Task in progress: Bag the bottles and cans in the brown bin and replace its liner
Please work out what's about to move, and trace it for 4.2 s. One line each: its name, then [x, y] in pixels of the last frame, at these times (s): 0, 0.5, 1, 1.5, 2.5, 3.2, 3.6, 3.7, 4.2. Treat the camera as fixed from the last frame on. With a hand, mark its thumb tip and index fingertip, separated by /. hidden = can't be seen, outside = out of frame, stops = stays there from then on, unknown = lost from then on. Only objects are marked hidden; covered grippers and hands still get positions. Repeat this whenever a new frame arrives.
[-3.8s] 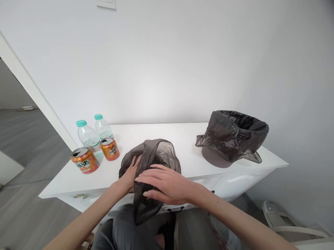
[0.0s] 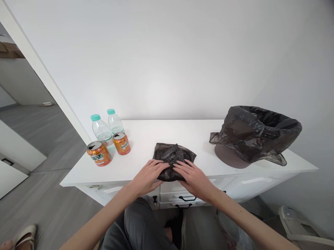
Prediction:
spare black trash bag: [173, 160] [169, 160] [168, 160] [168, 160] [200, 133] stops
left hand: [165, 180]/[171, 166] [175, 168]/[178, 155] [168, 166]/[171, 155] [152, 160]/[154, 149] [149, 160]/[147, 151] stops
right hand: [177, 182]/[170, 169] [178, 154]/[177, 153] [169, 158]/[167, 150] [159, 168]/[160, 156] [189, 138]/[191, 135] [188, 147]/[194, 140] [185, 152]/[191, 145] [185, 152]/[191, 145] unknown

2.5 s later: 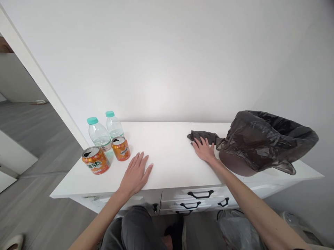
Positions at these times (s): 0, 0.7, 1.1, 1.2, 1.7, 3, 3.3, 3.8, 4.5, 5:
right hand: [193, 143]/[194, 139] [192, 152]/[197, 144] [189, 158]/[194, 150] [189, 157]/[194, 150] unknown

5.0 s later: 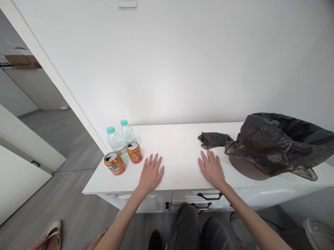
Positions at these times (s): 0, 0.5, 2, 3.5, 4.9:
brown bin: [271, 151] [271, 151] [264, 153] [182, 153] [182, 153]
black bin liner with handles: [283, 142] [283, 142] [276, 141] [183, 143] [183, 143]
clear bottle with teal cap: [128, 134] [128, 134] [128, 134] [128, 134] [183, 122]
right hand: [200, 161]/[203, 152] [200, 160]/[202, 151] [256, 129]/[264, 134] [206, 144]/[196, 129] [217, 160]/[214, 159]

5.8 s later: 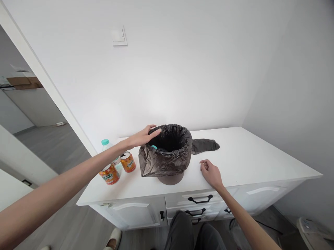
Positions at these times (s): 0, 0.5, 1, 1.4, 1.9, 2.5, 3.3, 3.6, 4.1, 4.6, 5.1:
clear bottle with teal cap: [111, 153] [111, 154] [132, 119] [169, 145] hidden hidden hidden hidden hidden hidden hidden
orange soda can: [128, 162] [128, 162] [128, 162] [128, 162] [128, 162] [159, 134] [178, 148] stops
orange soda can: [110, 174] [110, 174] [110, 174] [110, 174] [110, 174] [110, 174] [110, 174] [111, 157] [165, 139] stops
left hand: [160, 132]/[158, 126] [116, 142]/[112, 139] [130, 111]/[128, 103] [181, 146]/[181, 144] [134, 154]/[132, 146] [152, 138]/[150, 120] [118, 167]/[115, 156] [112, 158]/[109, 149] [168, 141]/[166, 119] [130, 162]/[127, 154] [130, 173]/[127, 165]

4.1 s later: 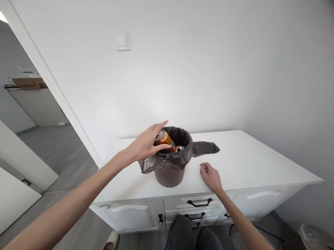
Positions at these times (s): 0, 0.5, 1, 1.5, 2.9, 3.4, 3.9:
left hand: [167, 143]/[167, 122] [130, 163]/[127, 155] [130, 175]/[127, 167] [130, 175]/[127, 167] [129, 175]/[127, 167] [136, 162]/[139, 158] [143, 133]/[141, 130]
right hand: [202, 168]/[200, 167] [202, 167]/[200, 167] [201, 167]/[200, 167] [201, 168]/[200, 167] [201, 167]/[200, 167] [192, 159]/[191, 163] [191, 134]/[196, 136]

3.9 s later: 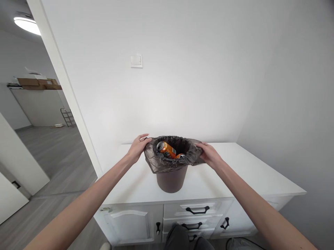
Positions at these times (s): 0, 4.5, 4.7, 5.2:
left hand: [154, 139]/[151, 136] [169, 144]/[175, 143] [167, 143]/[170, 148] [171, 136]/[174, 149]

